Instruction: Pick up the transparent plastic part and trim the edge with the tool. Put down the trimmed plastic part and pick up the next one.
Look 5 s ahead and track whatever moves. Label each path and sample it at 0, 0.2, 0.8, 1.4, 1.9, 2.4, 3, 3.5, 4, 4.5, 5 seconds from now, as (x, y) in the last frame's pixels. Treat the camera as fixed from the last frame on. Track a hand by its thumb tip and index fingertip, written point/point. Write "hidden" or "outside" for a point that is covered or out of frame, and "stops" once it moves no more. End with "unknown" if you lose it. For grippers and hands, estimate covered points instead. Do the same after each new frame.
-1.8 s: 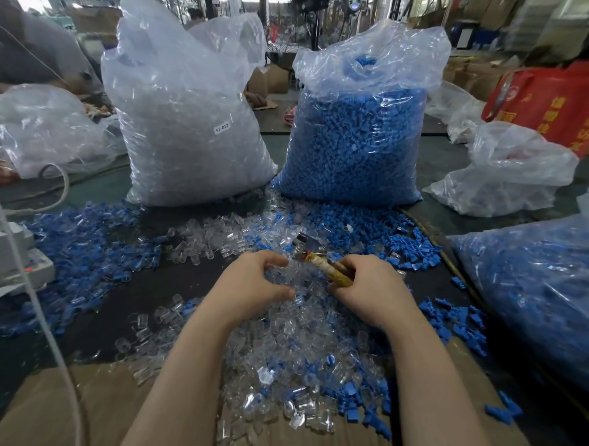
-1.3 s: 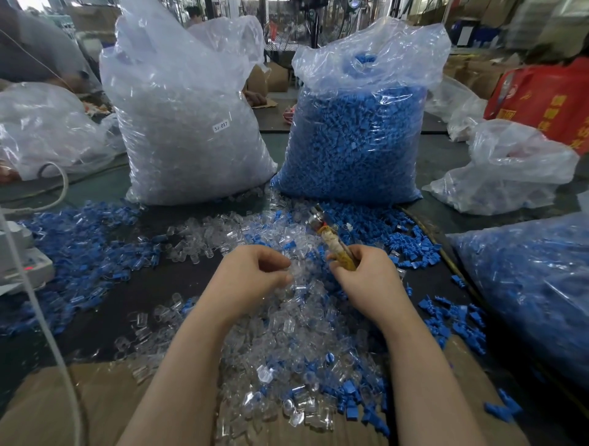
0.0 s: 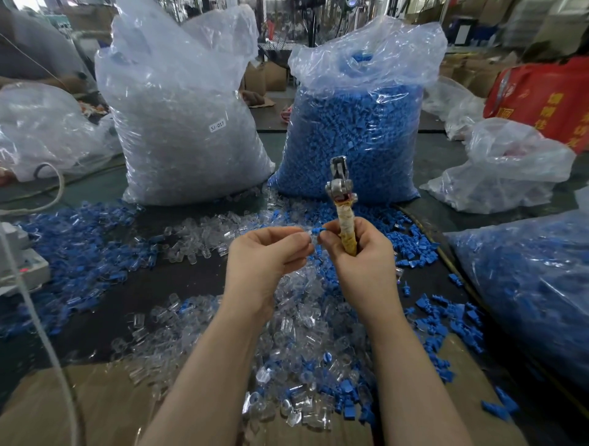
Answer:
yellow-handled pliers: (344, 205) (345, 204) (336, 205) (331, 228) (318, 240) (316, 242) (331, 232) (347, 231) (336, 251) (324, 255) (318, 259)
small clear and blue plastic part: (310, 234) (313, 231) (316, 229) (292, 218) (291, 218) (288, 219) (155, 271) hidden hidden hidden hidden
left hand: (307, 237)/(304, 235) (312, 236)/(308, 233) (317, 236)/(316, 230) (293, 225)/(290, 223) (288, 223)/(286, 220) (286, 224)/(284, 221) (146, 268)/(146, 266) (161, 254)/(159, 247) (260, 272)/(263, 266) (282, 283)/(282, 279) (285, 261)/(283, 263)
right hand: (318, 233)/(324, 232) (319, 230)/(327, 233) (317, 234)/(319, 236) (325, 271)/(321, 257) (318, 280)/(318, 269) (326, 282)/(318, 276) (330, 255)/(336, 254) (344, 252)/(351, 267) (340, 270)/(351, 270) (334, 269)/(341, 271) (330, 276)/(339, 279)

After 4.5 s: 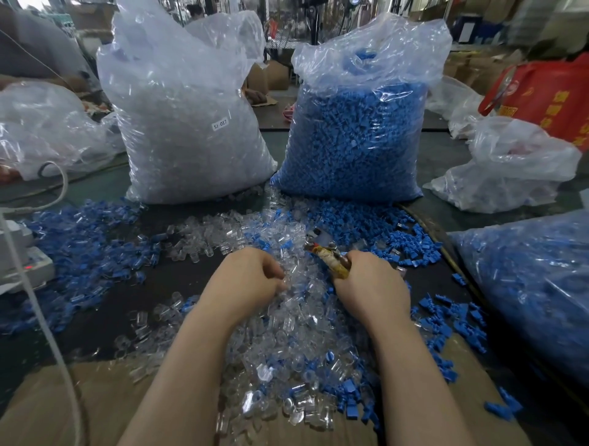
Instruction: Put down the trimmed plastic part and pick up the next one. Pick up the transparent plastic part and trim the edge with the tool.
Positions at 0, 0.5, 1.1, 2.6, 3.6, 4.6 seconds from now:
yellow-handled pliers: (327, 254) (321, 258) (334, 237) (333, 211) (319, 238) (315, 239)
small clear and blue plastic part: hidden (289, 260) (294, 250) (317, 236) (293, 218) (292, 217)
left hand: (285, 282)/(285, 279) (288, 260)/(286, 262) (291, 253)/(288, 252) (316, 239)/(316, 235) (288, 222)/(287, 217) (286, 222)/(286, 217)
right hand: (337, 268)/(344, 270) (333, 275)/(342, 278) (330, 255)/(345, 264) (322, 241)/(324, 236) (316, 274)/(318, 263) (321, 278)/(316, 268)

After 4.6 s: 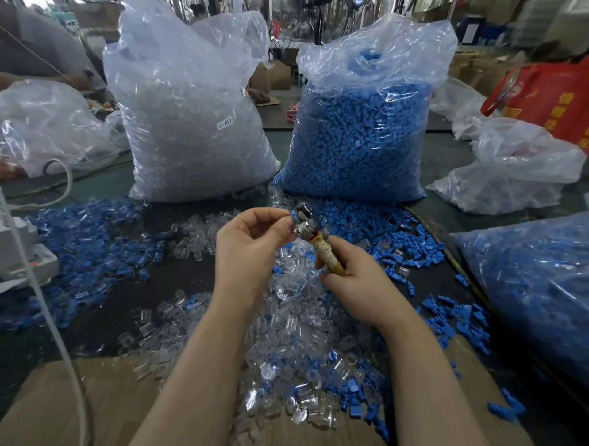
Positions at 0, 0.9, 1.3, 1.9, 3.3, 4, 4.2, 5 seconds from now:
yellow-handled pliers: (318, 239) (352, 229) (344, 246) (328, 258) (346, 223) (342, 216) (335, 219) (340, 216)
small clear and blue plastic part: (294, 217) (172, 265) hidden hidden hidden hidden hidden hidden
small clear and blue plastic part: hidden hidden hidden hidden (301, 249) (316, 241) (314, 239) (313, 236)
left hand: (289, 222)/(289, 217) (162, 263)/(169, 265) (210, 254)/(209, 249) (286, 274)/(277, 260) (294, 250)/(299, 250) (316, 258)/(314, 240) (312, 242)/(310, 239) (310, 243)/(306, 218)
right hand: (323, 279)/(318, 268) (354, 247)/(360, 259) (346, 267)/(356, 272) (339, 275)/(345, 274) (333, 247)/(338, 243) (317, 243)/(323, 243) (315, 245)/(320, 246) (316, 238)/(324, 242)

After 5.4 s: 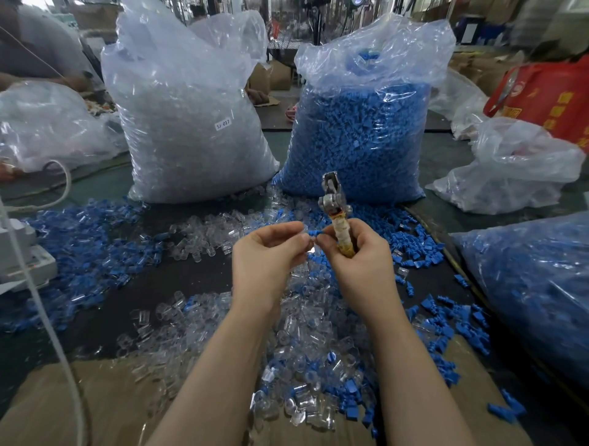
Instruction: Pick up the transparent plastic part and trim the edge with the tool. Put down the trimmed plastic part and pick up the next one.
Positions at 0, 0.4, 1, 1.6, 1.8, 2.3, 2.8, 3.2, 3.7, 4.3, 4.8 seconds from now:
yellow-handled pliers: (339, 214) (339, 213) (338, 220) (324, 241) (322, 241) (322, 242) (336, 232) (347, 231) (351, 240) (335, 259) (354, 240)
small clear and blue plastic part: (310, 233) (317, 229) (307, 227) (297, 220) (298, 220) (298, 222) (204, 242) hidden hidden hidden hidden
left hand: (309, 238)/(304, 229) (315, 235)/(312, 228) (306, 233)/(303, 226) (294, 229)/(293, 221) (296, 229)/(295, 221) (294, 230)/(295, 224) (206, 242)/(204, 239) (151, 272)/(148, 264) (182, 271)/(163, 259) (273, 281)/(267, 271) (277, 258)/(275, 256)
right hand: (317, 235)/(325, 242) (318, 232)/(324, 237) (320, 245)/(319, 244) (315, 272)/(316, 262) (318, 273)/(315, 263) (330, 276)/(322, 271) (336, 262)/(337, 258) (346, 259)/(349, 257) (357, 261)/(363, 268) (347, 273)/(357, 276) (359, 260)/(366, 264)

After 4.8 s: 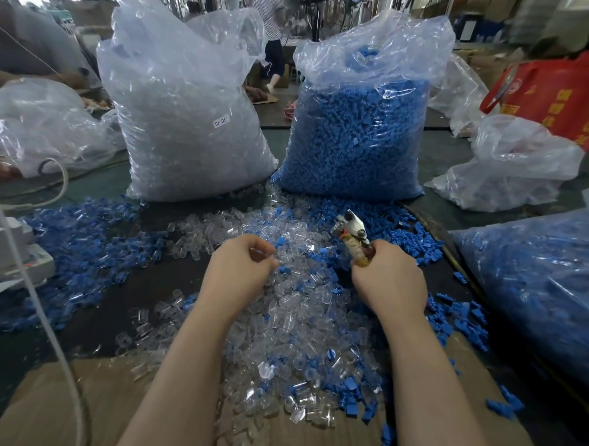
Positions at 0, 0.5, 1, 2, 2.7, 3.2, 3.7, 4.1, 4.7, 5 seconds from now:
yellow-handled pliers: (353, 238) (329, 255) (343, 222) (336, 217) (325, 238) (323, 239) (321, 238) (335, 237) (341, 244) (324, 255)
small clear and blue plastic part: (276, 257) (279, 241) (300, 233) (318, 236) (297, 215) (300, 218) (288, 216) (173, 264) hidden hidden
left hand: (276, 257)/(275, 254) (278, 248)/(276, 234) (299, 241)/(297, 231) (316, 238)/(316, 233) (292, 219)/(292, 217) (295, 223)/(296, 220) (284, 224)/(282, 220) (162, 267)/(170, 265) (192, 256)/(186, 255) (274, 263)/(270, 260)
right hand: (358, 258)/(366, 262) (332, 268)/(343, 274) (328, 241)/(334, 252) (324, 239)/(325, 245) (320, 270)/(316, 260) (323, 272)/(315, 264) (323, 268)/(319, 263) (331, 255)/(339, 255) (342, 259)/(353, 268) (322, 275)/(338, 280)

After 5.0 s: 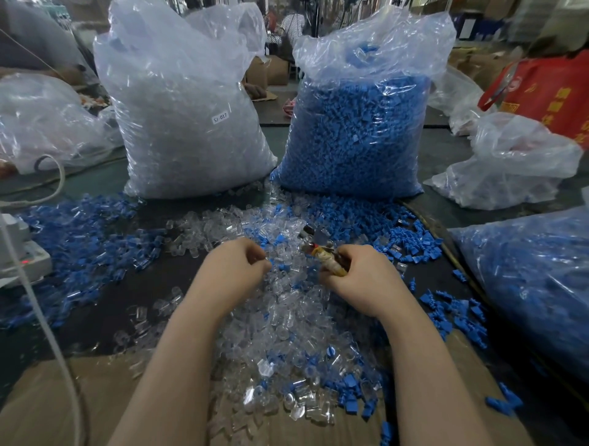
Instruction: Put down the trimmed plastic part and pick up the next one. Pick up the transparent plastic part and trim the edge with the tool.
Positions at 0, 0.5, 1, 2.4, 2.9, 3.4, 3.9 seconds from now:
yellow-handled pliers: (322, 252) (319, 253) (346, 238) (331, 222) (334, 216) (342, 210) (339, 210)
small clear and blue plastic part: hidden hidden (285, 259) (298, 237) (311, 239) (312, 232) (315, 227)
left hand: (271, 260)/(268, 256) (283, 277)/(288, 262) (289, 256)/(279, 261) (297, 244)/(297, 231) (307, 248)/(309, 237) (311, 241)/(306, 234) (314, 235)/(309, 230)
right hand: (320, 272)/(336, 276) (323, 271)/(333, 272) (350, 258)/(355, 263) (322, 248)/(330, 242) (318, 239)/(320, 234) (318, 230)/(323, 232) (317, 228)/(324, 233)

